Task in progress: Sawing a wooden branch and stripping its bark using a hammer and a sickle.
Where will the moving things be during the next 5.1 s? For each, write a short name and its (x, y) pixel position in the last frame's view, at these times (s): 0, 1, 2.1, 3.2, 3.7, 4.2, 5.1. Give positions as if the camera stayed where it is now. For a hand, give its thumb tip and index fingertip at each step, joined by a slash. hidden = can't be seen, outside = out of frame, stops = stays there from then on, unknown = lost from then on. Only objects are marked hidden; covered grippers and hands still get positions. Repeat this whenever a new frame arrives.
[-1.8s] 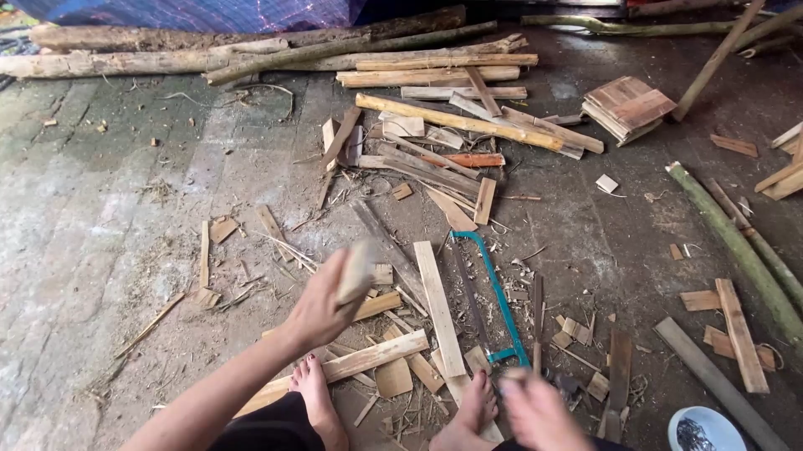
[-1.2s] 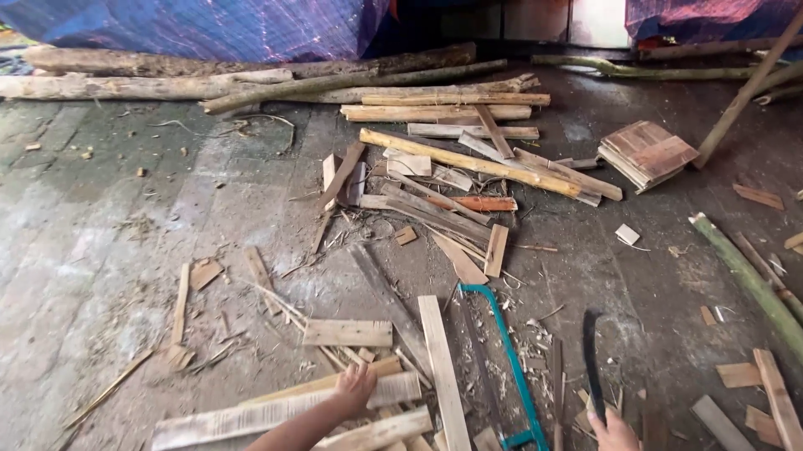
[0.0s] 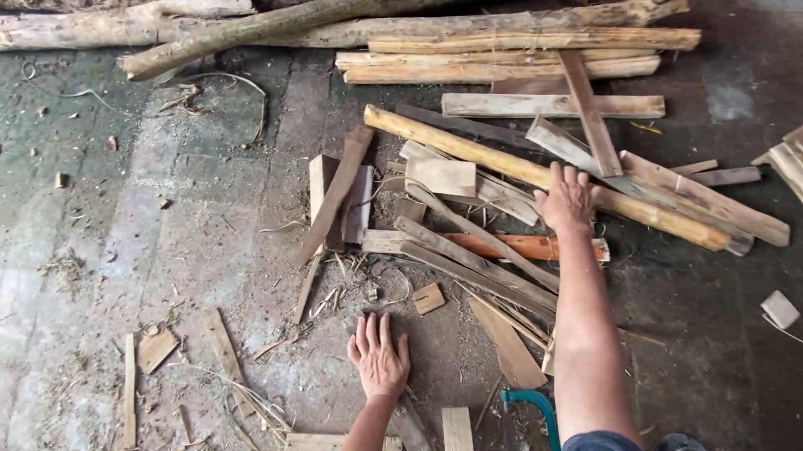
peeled yellow wooden branch: (546, 179) (508, 420) outside outside outside outside outside
pale straight plank: (458, 432) (458, 432) outside outside stops
left hand: (405, 337)/(384, 315) (400, 359)/(381, 340) outside outside outside outside outside
right hand: (539, 192)/(558, 165) (559, 382)/(576, 371) outside outside outside outside outside

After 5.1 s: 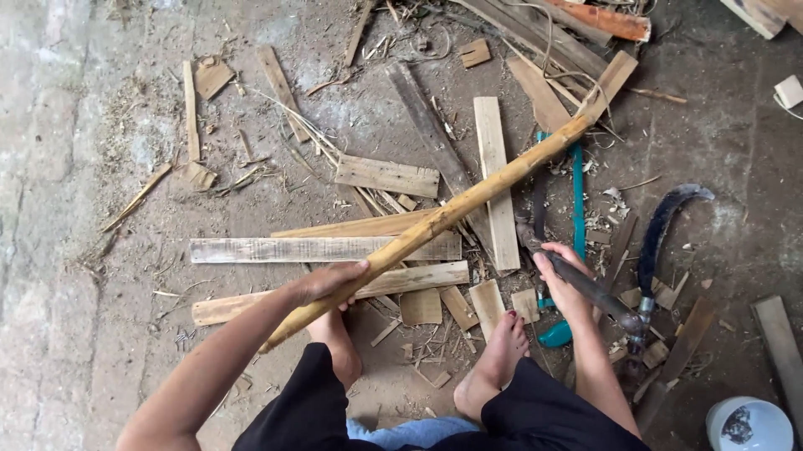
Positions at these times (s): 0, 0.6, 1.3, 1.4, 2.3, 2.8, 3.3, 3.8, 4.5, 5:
peeled yellow wooden branch: (433, 225) (475, 197) (509, 182) (514, 182) (532, 176) (530, 176) (529, 174) (531, 192) (517, 201) (517, 201)
claw hammer: (577, 278) (564, 305) (562, 329) (564, 339) (530, 333) (538, 316) (526, 279) (623, 225) (623, 367) (617, 373)
left hand: (369, 262)/(365, 282) (447, 247)/(422, 241) (403, 290)/(381, 261) (401, 302)/(381, 280) (429, 308)/(419, 314) (434, 319)/(418, 298) (434, 316)/(423, 290) (428, 323)/(417, 294) (527, 295)/(531, 279) (535, 306)/(532, 303)
right hand: (536, 256)/(543, 247) (519, 266)/(523, 258) (521, 285)/(517, 281) (530, 289)/(523, 284) (509, 295)/(499, 286) (486, 274)/(488, 269) (478, 245)/(481, 251) (557, 214)/(557, 222) (577, 314)/(570, 312) (580, 324)/(578, 324)

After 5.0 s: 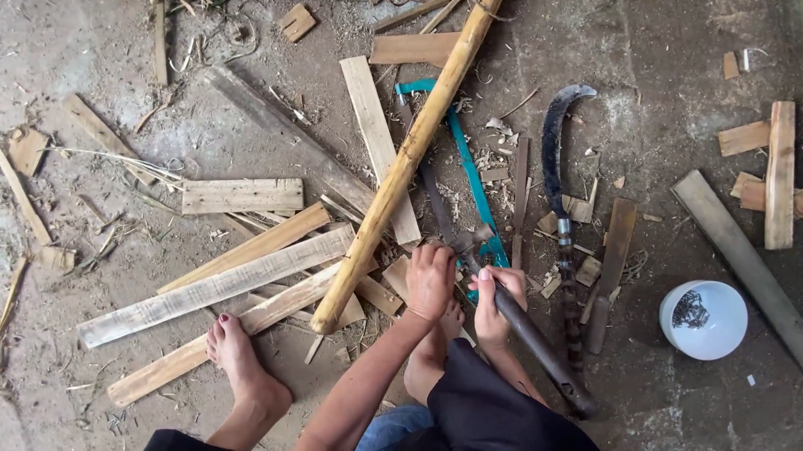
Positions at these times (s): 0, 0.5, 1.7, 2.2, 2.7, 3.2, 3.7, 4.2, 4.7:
peeled yellow wooden branch: (408, 160) (408, 160) (411, 120) (410, 115) (407, 113) (410, 102) (410, 112) (413, 113) (408, 130)
claw hammer: (517, 316) (589, 304) (394, 299) (400, 299) (388, 285) (320, 236) (292, 310) (307, 249) (437, 169)
left hand: (454, 259)/(450, 257) (512, 289)/(514, 270) (348, 293)/(325, 277) (351, 289)/(331, 273) (351, 284)/(331, 266) (354, 275)/(336, 266) (355, 278)/(346, 266) (358, 278)/(348, 269) (353, 268)/(321, 254)
right hand: (485, 270)/(485, 269) (570, 258)/(579, 261) (341, 271)/(348, 261) (351, 275)/(355, 265) (337, 266)/(344, 260) (289, 246)/(307, 241) (260, 288)/(276, 302) (271, 188)/(293, 226) (517, 75)/(509, 102)

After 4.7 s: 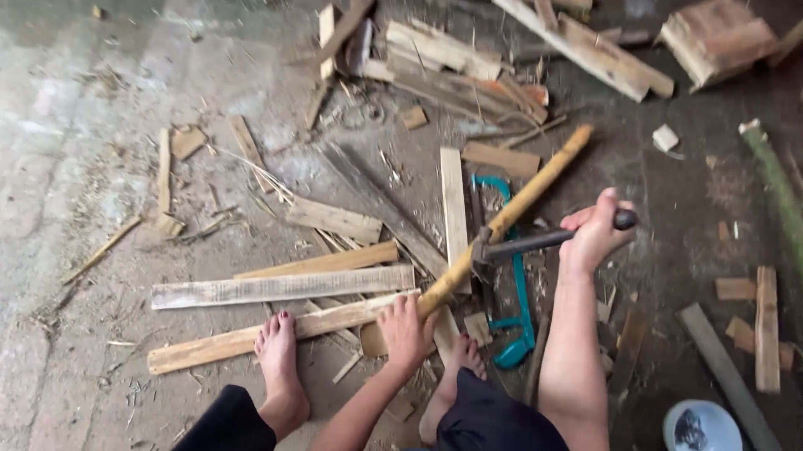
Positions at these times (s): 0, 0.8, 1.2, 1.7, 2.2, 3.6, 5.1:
peeled yellow wooden branch: (502, 225) (508, 228) (508, 228) (508, 228) (508, 228) (524, 214) (528, 208)
claw hammer: (546, 239) (632, 331) (641, 349) (626, 326) (615, 310) (563, 296) (487, 260)
left hand: (437, 313)/(414, 294) (512, 324)/(518, 330) (525, 339)/(529, 346) (543, 359)/(544, 364) (498, 332)/(502, 319) (445, 324)/(430, 310) (445, 322)/(436, 306)
right hand: (613, 194)/(606, 208) (732, 336)/(716, 349) (757, 355)/(723, 367) (742, 335)/(706, 345) (686, 307)/(678, 317) (634, 293)/(626, 297) (525, 250)/(521, 265)

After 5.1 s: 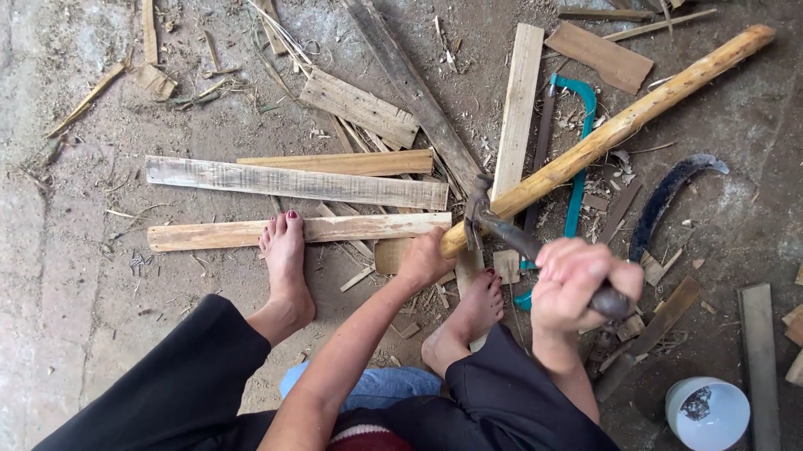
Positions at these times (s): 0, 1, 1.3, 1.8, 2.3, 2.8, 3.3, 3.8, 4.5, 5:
peeled yellow wooden branch: (602, 140) (576, 152) (583, 168) (583, 168) (583, 168) (551, 194) (539, 200) (535, 197) (523, 188) (528, 204)
claw hammer: (537, 251) (594, 147) (657, 236) (672, 336) (694, 351) (652, 328) (647, 320) (629, 221) (591, 223) (597, 222)
left hand: (455, 260)/(448, 239) (437, 251)/(431, 239) (503, 263)/(498, 234) (547, 340)/(552, 338) (519, 265)/(513, 254) (447, 264)/(429, 240) (430, 281)/(418, 266) (456, 267)/(438, 245) (441, 260)/(431, 235) (437, 269)/(433, 251)
right hand: (602, 256)/(587, 272) (683, 53)/(697, 70) outside/(786, 230) (801, 369)/(772, 369) (791, 388)/(773, 391) (681, 333)/(675, 343) (679, 310)/(656, 326) (665, 224)/(637, 234) (589, 229)/(574, 234) (597, 200)/(580, 220)

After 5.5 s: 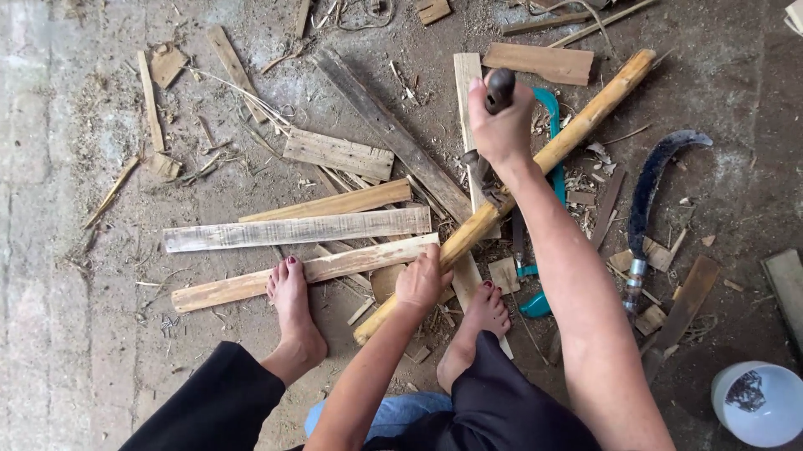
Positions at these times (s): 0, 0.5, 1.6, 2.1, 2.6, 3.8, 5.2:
peeled yellow wooden branch: (508, 195) (521, 210) (535, 193) (537, 198) (541, 193) (552, 176) (552, 176)
claw hammer: (489, 135) (569, 194) (547, 231) (575, 253) (571, 236) (668, 260) (580, 256)
left hand: (449, 269)/(432, 258) (455, 308)/(447, 286) (458, 315)/(454, 291) (443, 335)/(433, 299) (442, 342)/(434, 304) (535, 279)/(531, 264) (529, 313)/(517, 313)
right hand: (474, 85)/(481, 108) (618, 154)/(608, 184) (592, 212)/(567, 237) (624, 256)/(619, 261) (601, 227)/(594, 238) (771, 239)/(769, 254) (618, 307)/(601, 305)

